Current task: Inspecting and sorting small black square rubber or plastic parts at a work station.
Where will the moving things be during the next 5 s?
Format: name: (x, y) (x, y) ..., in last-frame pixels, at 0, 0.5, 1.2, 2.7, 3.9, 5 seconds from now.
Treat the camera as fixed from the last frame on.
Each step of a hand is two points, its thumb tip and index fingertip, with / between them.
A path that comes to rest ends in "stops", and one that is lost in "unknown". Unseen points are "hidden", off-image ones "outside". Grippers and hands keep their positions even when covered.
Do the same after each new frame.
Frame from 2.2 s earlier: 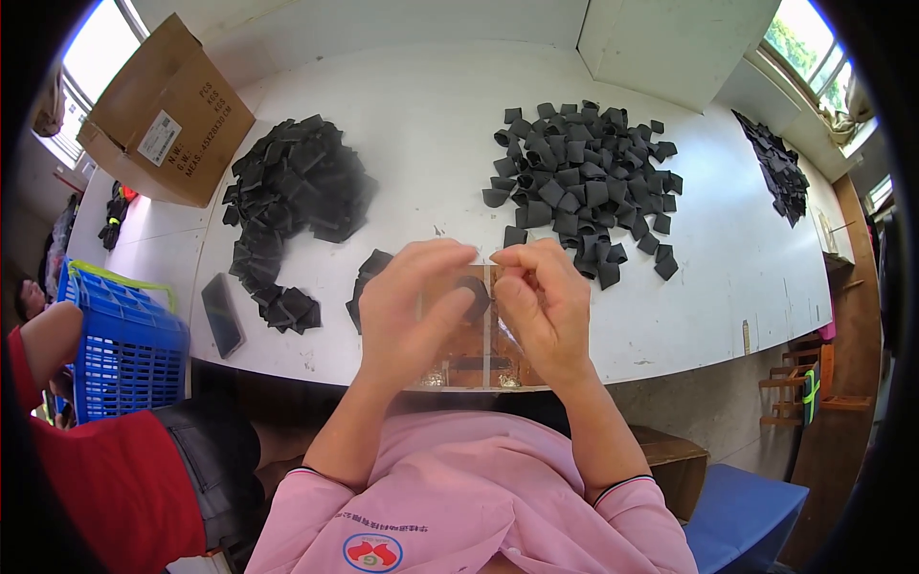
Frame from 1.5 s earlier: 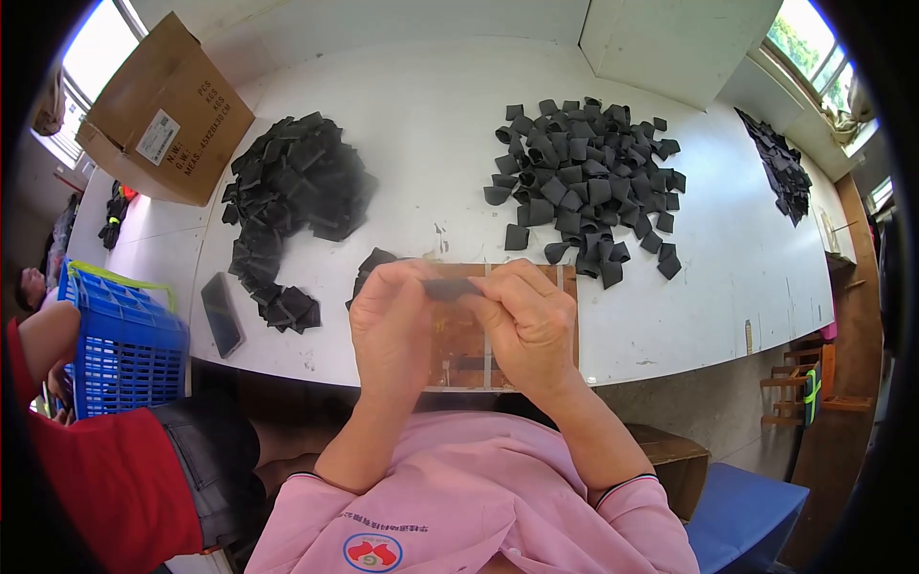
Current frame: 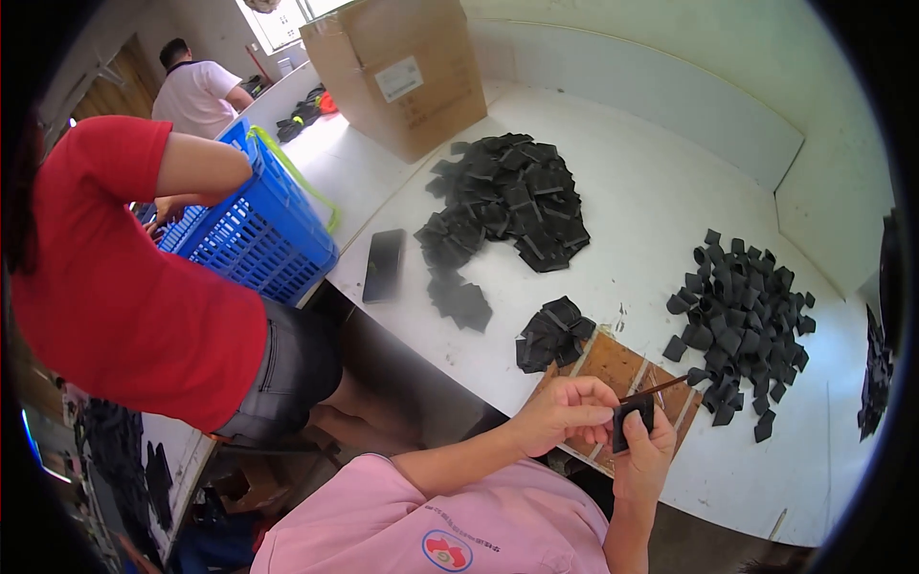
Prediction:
small black square sleeve: (633, 422) (629, 412) (612, 400) (665, 373) (655, 368) hidden
left hand: (606, 408)/(609, 405) (605, 405)/(608, 406) (602, 400)/(602, 396) (652, 361)/(665, 351) (643, 370)/(652, 359) (519, 330)/(518, 328)
right hand: (628, 413)/(623, 413) (633, 406)/(622, 404) (614, 410)/(622, 403) (636, 389)/(676, 369) (653, 377)/(663, 374) (593, 416)/(591, 413)

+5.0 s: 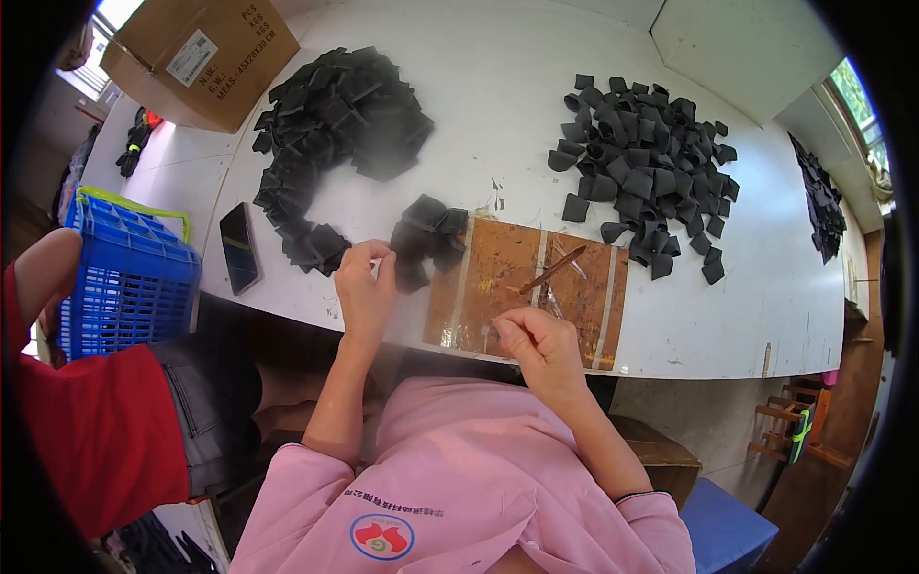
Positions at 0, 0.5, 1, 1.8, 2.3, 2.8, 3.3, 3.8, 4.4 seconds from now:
small black square sleeve: (402, 254) (527, 316) (524, 306) (542, 271) (566, 265) (527, 240) (525, 249) (559, 250) hidden
left hand: (390, 257)/(388, 254) (490, 313)/(499, 305) (508, 316)/(506, 314) (496, 250)/(514, 238) (547, 252)/(557, 213) (477, 221)/(488, 226) (478, 233)/(490, 239) (548, 257)/(551, 238) (421, 255)/(398, 255)
right hand: (504, 325)/(503, 320) (536, 298)/(518, 307) (534, 313)/(554, 299) (573, 244)/(565, 279) (565, 271)/(585, 251) (555, 265)/(575, 245) (555, 261)/(566, 251) (556, 268)/(562, 251) (596, 257)/(574, 260)

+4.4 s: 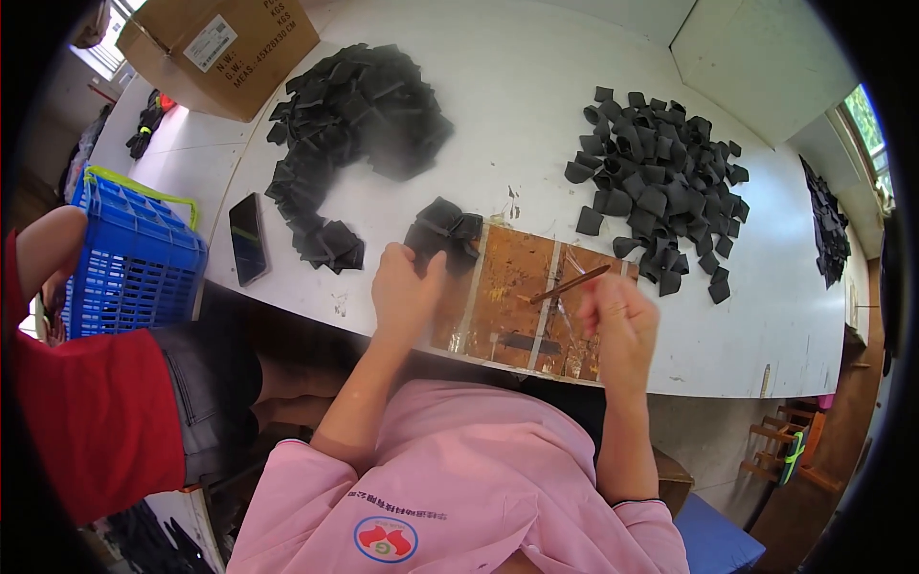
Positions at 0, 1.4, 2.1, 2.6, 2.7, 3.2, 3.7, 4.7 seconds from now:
small black square sleeve: (424, 258) (544, 318) (559, 273) (562, 259) (551, 251) (560, 270) (559, 271) hidden
left hand: (435, 259)/(411, 258) (533, 322)/(533, 299) (531, 253)/(540, 240) (533, 243)/(544, 237) (513, 237)/(525, 234) (533, 264)/(534, 260) (532, 261)/(533, 252) (391, 242)/(387, 238)
right hand: (611, 275)/(588, 276) (558, 313)/(554, 307) (579, 252)/(568, 278) (558, 291)/(591, 265) (567, 278)/(593, 263) (573, 280)/(579, 270) (570, 285)/(585, 281) (534, 330)/(525, 332)

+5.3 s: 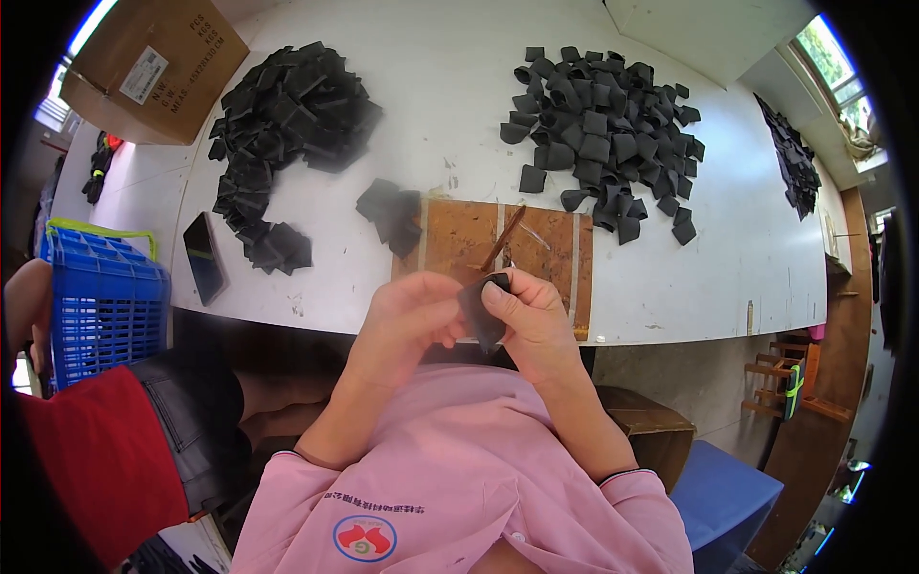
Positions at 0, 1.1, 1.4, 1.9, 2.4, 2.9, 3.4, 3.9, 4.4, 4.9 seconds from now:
small black square sleeve: (485, 307) (489, 298) (489, 291) (490, 293) (498, 231) (572, 196) (558, 210) (542, 227) (481, 215) (516, 219)
left hand: (447, 301)/(456, 286) (467, 293)/(464, 293) (475, 300)/(474, 294) (469, 285)/(471, 272) (474, 220)/(480, 201) (552, 170)/(555, 169) (561, 156)/(568, 155) (528, 234)/(539, 202) (436, 205)/(440, 205) (490, 225)/(482, 198)
right hand: (487, 287)/(479, 290) (513, 283)/(515, 285) (491, 296)/(496, 289) (513, 286)/(504, 284) (517, 202)/(514, 235) (586, 205)/(553, 192) (580, 180)/(552, 180) (547, 240)/(558, 210) (500, 237)/(525, 203) (511, 239)/(517, 213)

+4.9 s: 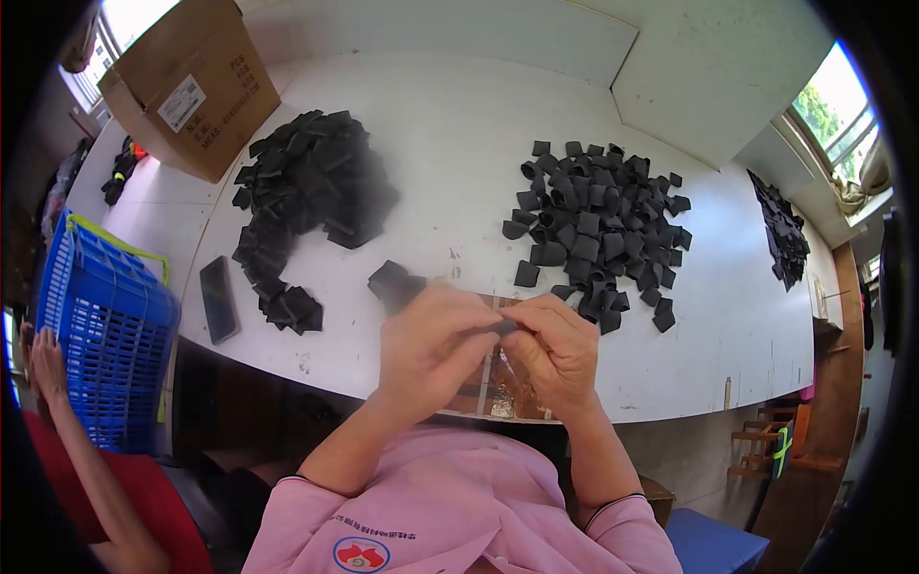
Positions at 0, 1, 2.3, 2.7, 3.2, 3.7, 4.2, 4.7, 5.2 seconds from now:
small black square sleeve: hidden hidden (484, 368) (479, 372) (478, 373) (485, 361) (484, 326) stops
left hand: (482, 332)/(478, 309) (375, 288)/(365, 265) (460, 379)/(462, 375) (472, 382)/(470, 380) (468, 374)/(465, 363) (452, 352)/(468, 335) (458, 311)/(464, 302) (461, 322)/(466, 306) (464, 325)/(467, 310)
right hand: (499, 339)/(506, 319) (579, 288)/(555, 287) (497, 371)/(486, 370) (483, 382)/(491, 368) (492, 368)/(489, 371) (507, 335)/(502, 359) (506, 305)/(501, 336) (498, 314)/(493, 334) (479, 357)/(507, 322)

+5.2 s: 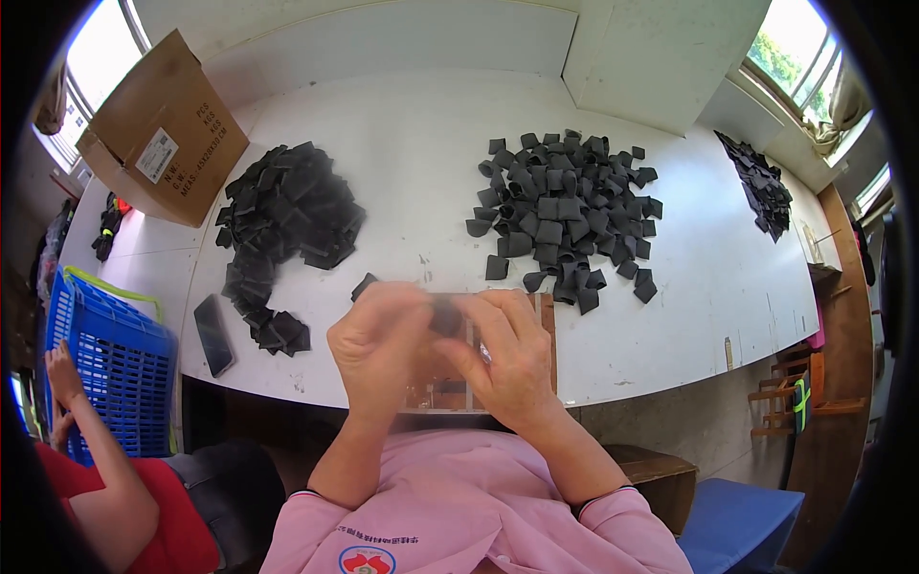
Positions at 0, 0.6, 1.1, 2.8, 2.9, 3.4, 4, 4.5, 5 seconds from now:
small black square sleeve: (444, 316) (438, 308) (486, 308) hidden hidden hidden hidden hidden hidden
small black square sleeve: hidden hidden hidden (365, 274) (374, 295) (446, 339) (463, 342) (454, 326) (455, 319)
left hand: (424, 312)/(424, 297) (417, 310)/(418, 292) (472, 318)/(473, 304) (369, 283)/(364, 283) (370, 293)/(371, 293) (449, 358)/(444, 360) (444, 338)/(439, 319) (427, 313)/(442, 291) (439, 311)/(435, 291)
right hand: (445, 342)/(463, 303) (460, 321)/(459, 304) (485, 319)/(481, 312) (475, 351)/(472, 360) (456, 368)/(458, 368) (455, 360)/(463, 350) (481, 333)/(478, 345) (466, 295)/(462, 324) (462, 298)/(458, 323)

